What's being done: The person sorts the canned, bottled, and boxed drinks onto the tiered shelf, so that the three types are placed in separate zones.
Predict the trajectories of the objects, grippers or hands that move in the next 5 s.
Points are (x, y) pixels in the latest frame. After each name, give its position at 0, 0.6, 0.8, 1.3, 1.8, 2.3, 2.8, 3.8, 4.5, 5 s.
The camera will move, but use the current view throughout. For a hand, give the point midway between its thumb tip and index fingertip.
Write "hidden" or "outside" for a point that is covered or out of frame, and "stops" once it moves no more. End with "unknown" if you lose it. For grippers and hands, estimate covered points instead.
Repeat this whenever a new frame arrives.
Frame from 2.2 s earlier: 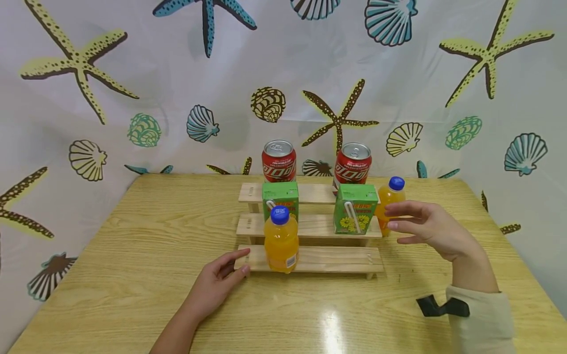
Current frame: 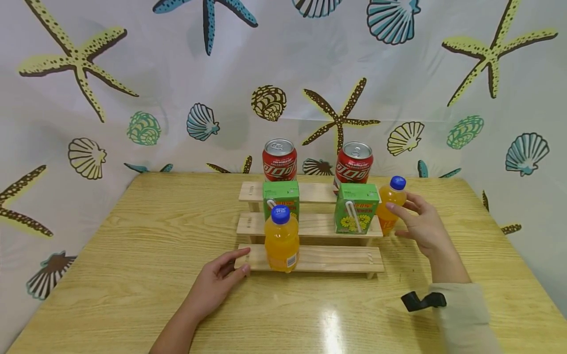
orange soda bottle with blue cap: (391, 206) (391, 206) (391, 206) (391, 206) (394, 205) (398, 205) (401, 205) (407, 211) (408, 221) (407, 226)
right hand: (368, 194) (366, 193) (364, 193) (364, 192) (368, 192) (374, 191) (378, 189) (381, 196) (381, 205) (379, 210)

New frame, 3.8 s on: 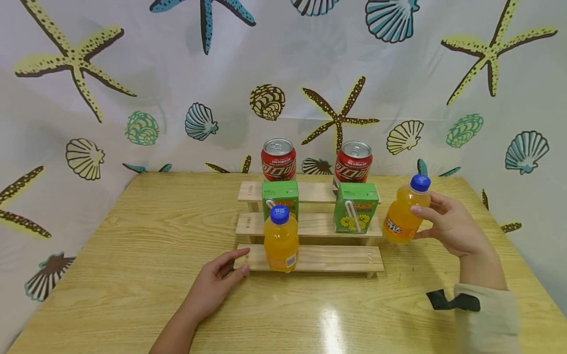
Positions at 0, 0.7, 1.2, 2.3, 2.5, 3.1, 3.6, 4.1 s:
orange soda bottle with blue cap: (407, 210) (407, 220) (407, 225) (385, 239) (378, 242) (370, 243) (365, 239) (360, 239)
right hand: (380, 195) (380, 205) (379, 209) (359, 220) (354, 223) (346, 224) (344, 221) (338, 224)

